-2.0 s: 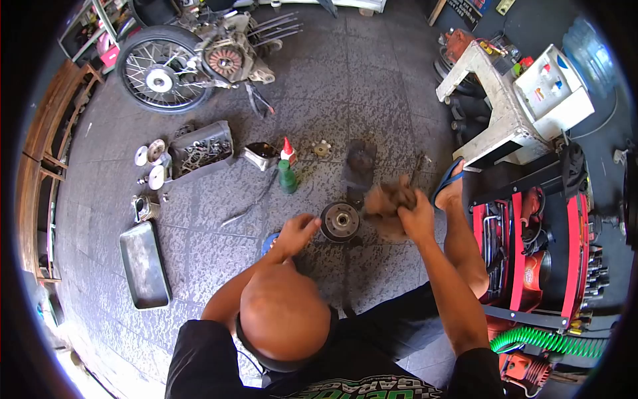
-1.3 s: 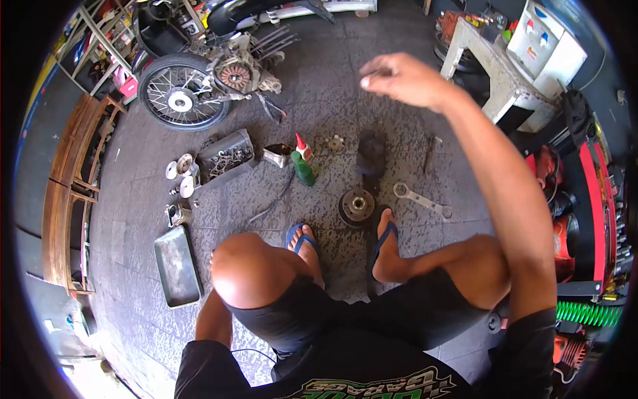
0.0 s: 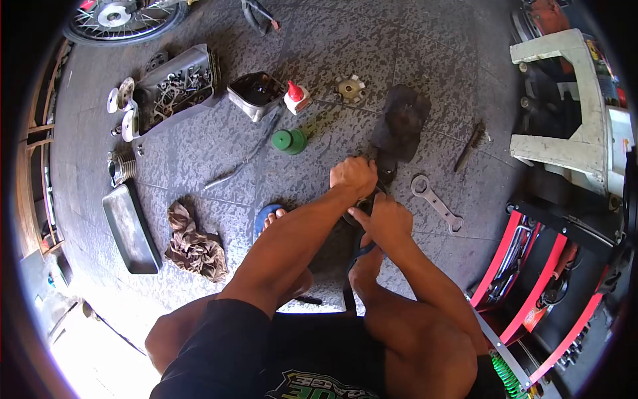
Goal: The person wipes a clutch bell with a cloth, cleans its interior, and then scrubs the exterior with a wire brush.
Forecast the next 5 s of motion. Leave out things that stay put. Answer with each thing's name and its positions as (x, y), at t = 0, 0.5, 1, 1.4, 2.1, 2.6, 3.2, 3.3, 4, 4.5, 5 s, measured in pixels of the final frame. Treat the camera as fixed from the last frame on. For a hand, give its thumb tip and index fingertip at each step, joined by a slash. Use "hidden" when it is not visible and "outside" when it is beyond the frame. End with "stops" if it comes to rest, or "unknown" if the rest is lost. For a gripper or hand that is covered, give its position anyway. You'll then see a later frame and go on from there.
round clutch shoe plate: (363, 202) (363, 204) (362, 205) (363, 203) (363, 203) (373, 213) (425, 184) (418, 190) hidden hidden hidden
dark metal driven pulley: hidden hidden hidden hidden hidden hidden (354, 191) (355, 193) (341, 202) (330, 224) (315, 356)
yellow coil spring: hidden hidden hidden hidden hidden hidden (358, 203) (358, 203) (370, 189) (387, 211) (387, 211)
left hand: (374, 158)/(360, 168) (373, 157)/(361, 168) (371, 159)/(361, 168) (371, 158)/(360, 168) (373, 152)/(359, 161) (379, 153)/(356, 162) (317, 189)/(315, 196) (330, 191)/(323, 193) (317, 206)/(310, 206) (313, 239)/(305, 237) (265, 338)/(290, 253)
right hand: (355, 214)/(380, 203) (359, 213)/(378, 200) (359, 213)/(378, 193) (360, 213)/(378, 191) (354, 218)/(382, 183) (356, 229)/(394, 185) (407, 189)/(443, 167) (401, 196)/(438, 171) (373, 201)/(388, 165) (358, 249)/(366, 165) (345, 349)/(299, 356)

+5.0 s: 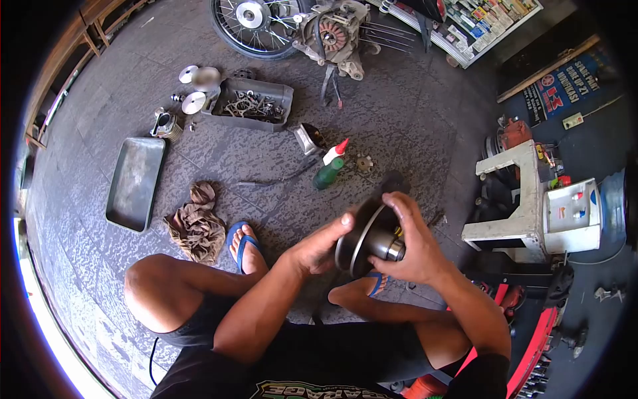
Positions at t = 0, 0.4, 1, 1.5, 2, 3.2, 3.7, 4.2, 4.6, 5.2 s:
brown cloth rag: (196, 226) (196, 226) (196, 226) (196, 226) (196, 226) (196, 226) (196, 226) (197, 216) (296, 257) (427, 283)
dark metal driven pulley: (369, 237) (373, 238) (377, 244) (373, 251) (354, 256) (333, 213) stops
left hand: (351, 211)/(353, 196) (346, 242)/(369, 193) (346, 248)/(369, 196) (346, 242)/(360, 209) (324, 223)/(350, 236) (248, 315)/(248, 318) (254, 232)/(243, 232) (200, 231)/(191, 224) (271, 262)/(292, 215) (186, 198)/(188, 204)
right hand: (375, 255)/(388, 193) (372, 265)/(395, 194) (373, 271)/(396, 200) (366, 272)/(383, 207) (355, 271)/(362, 224) (350, 213)/(348, 191) (393, 193)/(396, 180) (397, 250)/(400, 233) (303, 254)/(312, 192) (442, 258)/(438, 253)

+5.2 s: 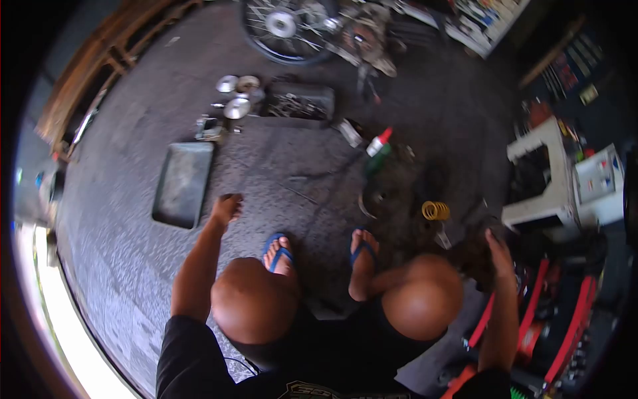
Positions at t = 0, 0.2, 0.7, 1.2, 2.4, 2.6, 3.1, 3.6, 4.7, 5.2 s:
brown cloth rag: (477, 255) (452, 263) (507, 242) (529, 192) (393, 182) (398, 173) (406, 196) (400, 212) (401, 218) (371, 177)
left hand: (240, 192)/(242, 198) (248, 199)/(248, 204) (373, 179)/(368, 171) (514, 150)/(506, 147) (420, 107)/(437, 90) (410, 97)/(431, 88) (413, 156)/(409, 150) (411, 182)/(390, 176) (388, 190)/(389, 178) (355, 118)/(360, 125)
right hand: (488, 227)/(484, 226) (472, 242)/(458, 248) (527, 225)/(515, 222) (581, 200)/(572, 175) (441, 177)/(428, 159) (439, 153)/(439, 148) (427, 165)/(425, 164) (420, 179)/(430, 187) (399, 187)/(403, 190) (390, 129)/(378, 132)

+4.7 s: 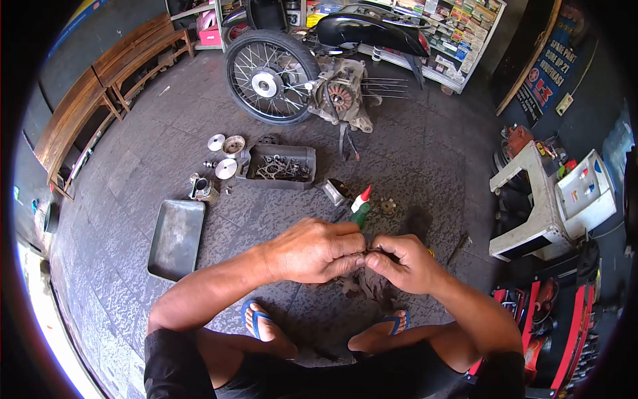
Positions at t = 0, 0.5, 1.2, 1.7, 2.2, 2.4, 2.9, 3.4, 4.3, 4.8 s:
brown cloth rag: (371, 282) (344, 243) (350, 239) (383, 227) (427, 236) (412, 242) (429, 239) (512, 190) (335, 267) (339, 266)
torn-off piece of brown cloth: hidden hidden hidden hidden hidden hidden (324, 295) (319, 300) (397, 283) (448, 370)
left hand: (358, 260)/(359, 250) (328, 195)/(333, 201) (319, 212)/(327, 199) (377, 230)/(371, 231) (377, 270)/(367, 269) (334, 273)/(329, 271) (402, 275)/(392, 274) (301, 285)/(298, 287) (379, 258)/(394, 253) (347, 185)/(342, 185)
right hand: (367, 257)/(373, 258) (363, 198)/(352, 201) (367, 207)/(361, 213) (397, 184)/(398, 194) (496, 164)/(498, 173) (509, 178)/(507, 184) (480, 162)/(477, 175) (543, 157)/(534, 164) (398, 273)/(391, 248) (465, 364)/(473, 358)

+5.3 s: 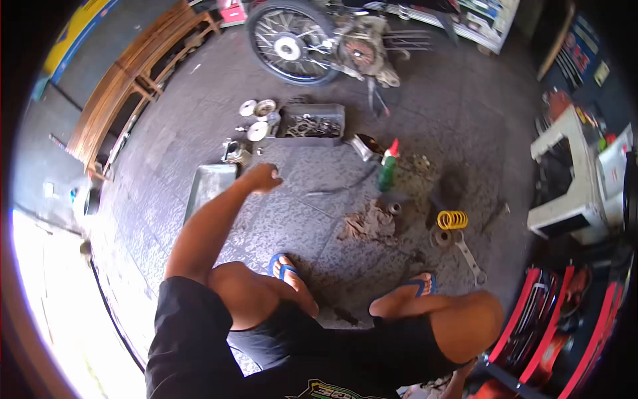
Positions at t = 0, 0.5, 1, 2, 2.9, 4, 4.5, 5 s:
brown cloth rag: (369, 223) (369, 223) (369, 223) (355, 217) (363, 257) (389, 202) (415, 238) (348, 240)
steel clutch bell: (265, 108) (265, 108) (264, 106) (270, 136) (336, 228) (344, 161) (341, 210) (337, 218)
left hand: (281, 180)/(275, 173) (286, 141)/(283, 144) (264, 121)/(261, 113) (276, 149)/(272, 140) (321, 226)/(315, 221) (331, 120)/(367, 141) (295, 192)/(356, 172) (299, 199)/(353, 185)
right hand: (459, 346)/(478, 342) (384, 228)/(386, 216) (381, 237)/(380, 217) (366, 212)/(370, 205) (364, 245)/(373, 238) (402, 181)/(402, 174) (427, 227)/(432, 211) (363, 259)/(354, 234)

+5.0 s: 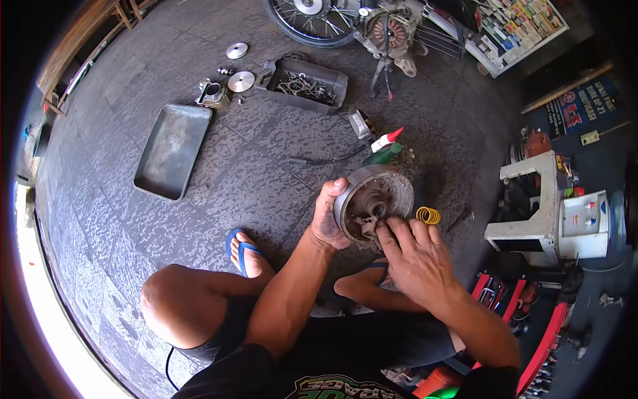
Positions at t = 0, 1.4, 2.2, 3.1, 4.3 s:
brown cloth rag: (370, 228) (359, 240) (357, 247) (366, 250) (363, 253)
steel clutch bell: (375, 205) (401, 211) (394, 208) (395, 209) (401, 212)
left hand: (341, 175)/(389, 171) (377, 204)/(406, 188) (372, 175)/(397, 182) (379, 165)/(410, 190) (384, 177)/(406, 176)
right hand: (391, 252)/(387, 225) (378, 250)/(383, 243) (380, 254)/(384, 242) (391, 254)/(392, 238) (383, 258)/(389, 244)

